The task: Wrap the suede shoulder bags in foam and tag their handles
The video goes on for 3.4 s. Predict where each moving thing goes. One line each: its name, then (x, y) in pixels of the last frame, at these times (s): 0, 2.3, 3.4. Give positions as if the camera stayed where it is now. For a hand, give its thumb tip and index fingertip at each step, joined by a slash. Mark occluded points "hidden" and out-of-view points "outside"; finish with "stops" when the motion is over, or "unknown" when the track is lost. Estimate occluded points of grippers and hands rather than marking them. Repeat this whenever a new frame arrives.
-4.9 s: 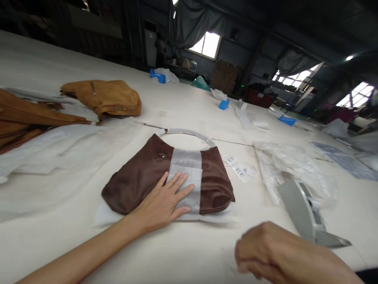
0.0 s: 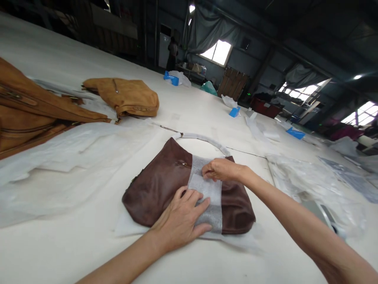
dark brown shoulder bag with foam wrap: (189, 193) (200, 184) (377, 207)
right hand: (206, 180)/(210, 184) (285, 184)/(273, 176) (254, 188)/(257, 177)

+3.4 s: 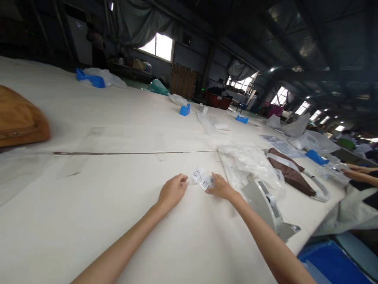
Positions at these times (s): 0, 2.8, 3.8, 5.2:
clear plastic bag of foam pieces: (249, 167) hidden (260, 153) (260, 158)
bunch of white barcode tags: (203, 180) (312, 217) (250, 195) (243, 177)
small bunch of shiny barcode tags: hidden (257, 169) (257, 169) (236, 170)
right hand: (207, 191)/(210, 177) (312, 215)/(312, 214) (253, 198)/(250, 201) (242, 177)/(244, 175)

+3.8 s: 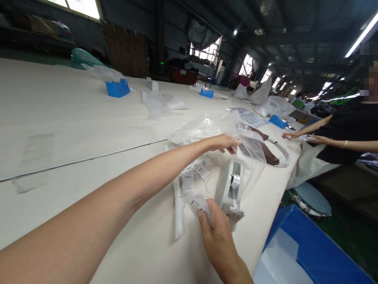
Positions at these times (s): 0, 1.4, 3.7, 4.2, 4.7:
clear plastic bag of foam pieces: (216, 136) (214, 143) stops
bunch of white barcode tags: (199, 206) (198, 172) hidden hidden hidden
small bunch of shiny barcode tags: (193, 176) (183, 168) (152, 219) (123, 241) (124, 249)
left hand: (241, 144)/(238, 151) (198, 156)/(197, 152) (163, 191)/(169, 184) (154, 191)/(152, 192) (123, 239)/(140, 224)
right hand: (202, 211)/(199, 215) (195, 174)/(201, 169) unknown

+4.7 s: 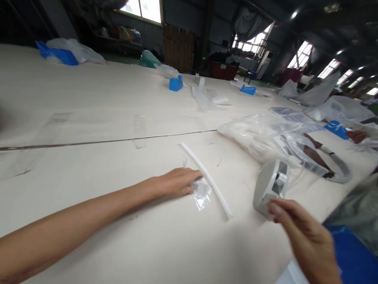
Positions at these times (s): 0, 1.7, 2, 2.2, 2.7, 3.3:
grey tape dispenser: (271, 188) (271, 188) (271, 188) (271, 188) (269, 182) (323, 176)
clear plastic bag of foam pieces: (263, 139) (263, 139) (263, 139) (263, 139) (259, 136) (280, 122)
small bunch of shiny barcode tags: (201, 192) (308, 184) (313, 182) hidden hidden hidden
left hand: (190, 189)/(199, 184) (172, 185)/(176, 178) (174, 187)/(176, 182) (181, 170)/(183, 165) (260, 136)/(263, 124) (290, 92)/(293, 95)
right hand: (273, 208)/(272, 201) (303, 179)/(302, 181) (308, 173)/(312, 177) (317, 204)/(319, 203) (260, 187)/(282, 195) (342, 190)/(349, 190)

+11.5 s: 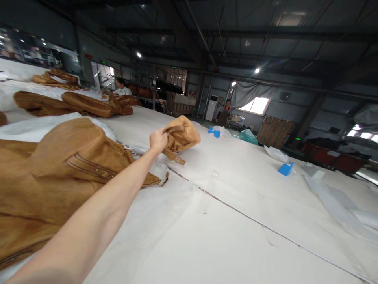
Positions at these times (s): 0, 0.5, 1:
tan suede shoulder bag: (180, 136) (194, 97) (245, 283)
left hand: (170, 133)/(167, 132) (178, 109)/(179, 106) unknown

